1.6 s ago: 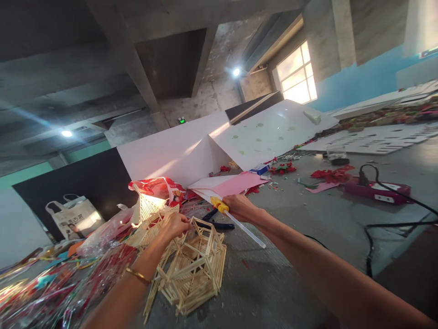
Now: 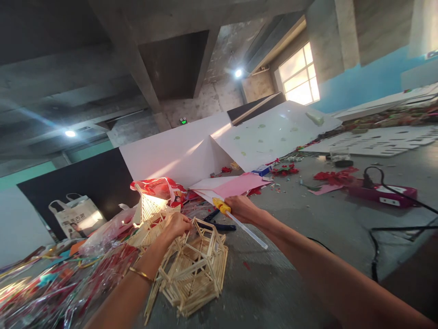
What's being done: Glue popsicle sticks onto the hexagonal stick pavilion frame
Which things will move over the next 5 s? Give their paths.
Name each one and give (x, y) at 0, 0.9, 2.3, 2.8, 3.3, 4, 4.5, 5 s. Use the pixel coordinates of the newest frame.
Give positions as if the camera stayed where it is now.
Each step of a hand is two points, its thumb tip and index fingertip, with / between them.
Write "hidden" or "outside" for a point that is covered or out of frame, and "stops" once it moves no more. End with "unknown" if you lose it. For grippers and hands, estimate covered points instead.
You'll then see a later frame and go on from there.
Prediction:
yellow hot glue gun: (222, 207) (222, 207) (222, 207) (223, 208) (222, 208) (232, 222) (235, 228) (235, 228)
right hand: (226, 211)/(229, 210) (226, 211)/(229, 210) (226, 212)/(229, 209) (226, 213)/(229, 210) (225, 213)/(229, 210) (238, 229)/(239, 228) (219, 210)/(221, 215) unknown

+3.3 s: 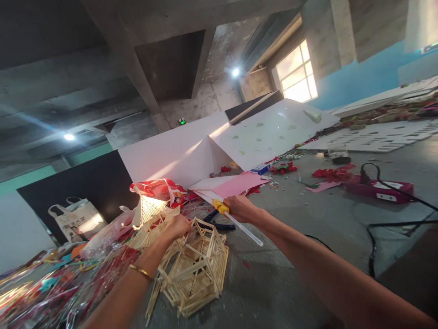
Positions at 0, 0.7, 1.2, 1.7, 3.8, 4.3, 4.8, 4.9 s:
yellow hot glue gun: (221, 207) (231, 222) (234, 228) stops
right hand: (224, 213)/(228, 210) (237, 228)/(239, 228) (218, 210)/(220, 215) unknown

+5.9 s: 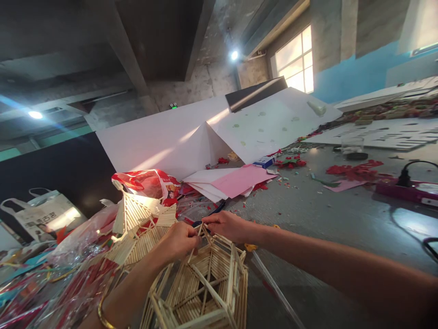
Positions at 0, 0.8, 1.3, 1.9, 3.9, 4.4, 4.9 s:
left hand: (201, 240)/(197, 253) (201, 237)/(193, 259) (195, 242)/(191, 261) (195, 243)/(192, 262) (205, 241)/(196, 260) stops
right hand: (207, 227)/(204, 236) (209, 229)/(206, 236) (210, 228)/(206, 237) (211, 229)/(210, 237) (208, 226)/(201, 229) (208, 227)/(204, 232) (207, 226)/(199, 226)

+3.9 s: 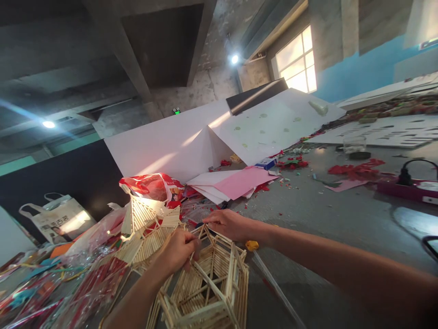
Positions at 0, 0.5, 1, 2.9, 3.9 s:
left hand: (206, 240)/(198, 258) (204, 242)/(199, 257) (205, 239)/(199, 259) outside/(143, 321) (197, 244)/(201, 243)

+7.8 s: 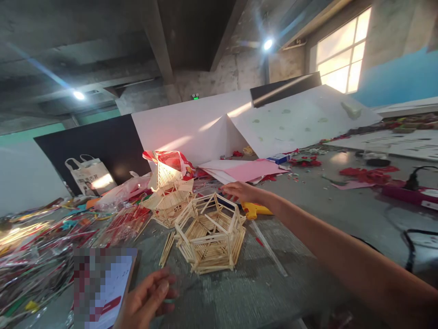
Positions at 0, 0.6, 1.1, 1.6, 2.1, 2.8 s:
left hand: (173, 276)/(173, 271) (166, 242)/(165, 236) (170, 239)/(173, 232) (171, 242)/(179, 231) (173, 248)/(182, 232) (172, 252)/(177, 235)
right hand: (223, 190)/(219, 193) (223, 186)/(231, 200) (256, 225)/(251, 238) (251, 252)/(244, 249) (246, 253)/(240, 243) (240, 247)/(233, 245)

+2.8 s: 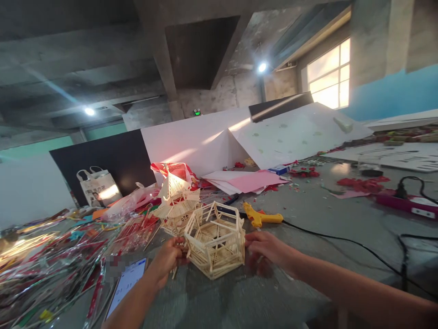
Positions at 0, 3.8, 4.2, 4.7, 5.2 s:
thin wooden stick: hidden hidden (158, 227) (221, 204) (215, 193)
left hand: (184, 257)/(188, 242) (177, 253)/(178, 252) (154, 236)/(149, 244) (214, 206)/(218, 212) (208, 194)/(209, 198)
right hand: (247, 251)/(241, 251) (293, 301)/(296, 315) (306, 287)/(310, 301) (275, 218)/(274, 222) (263, 204)/(260, 206)

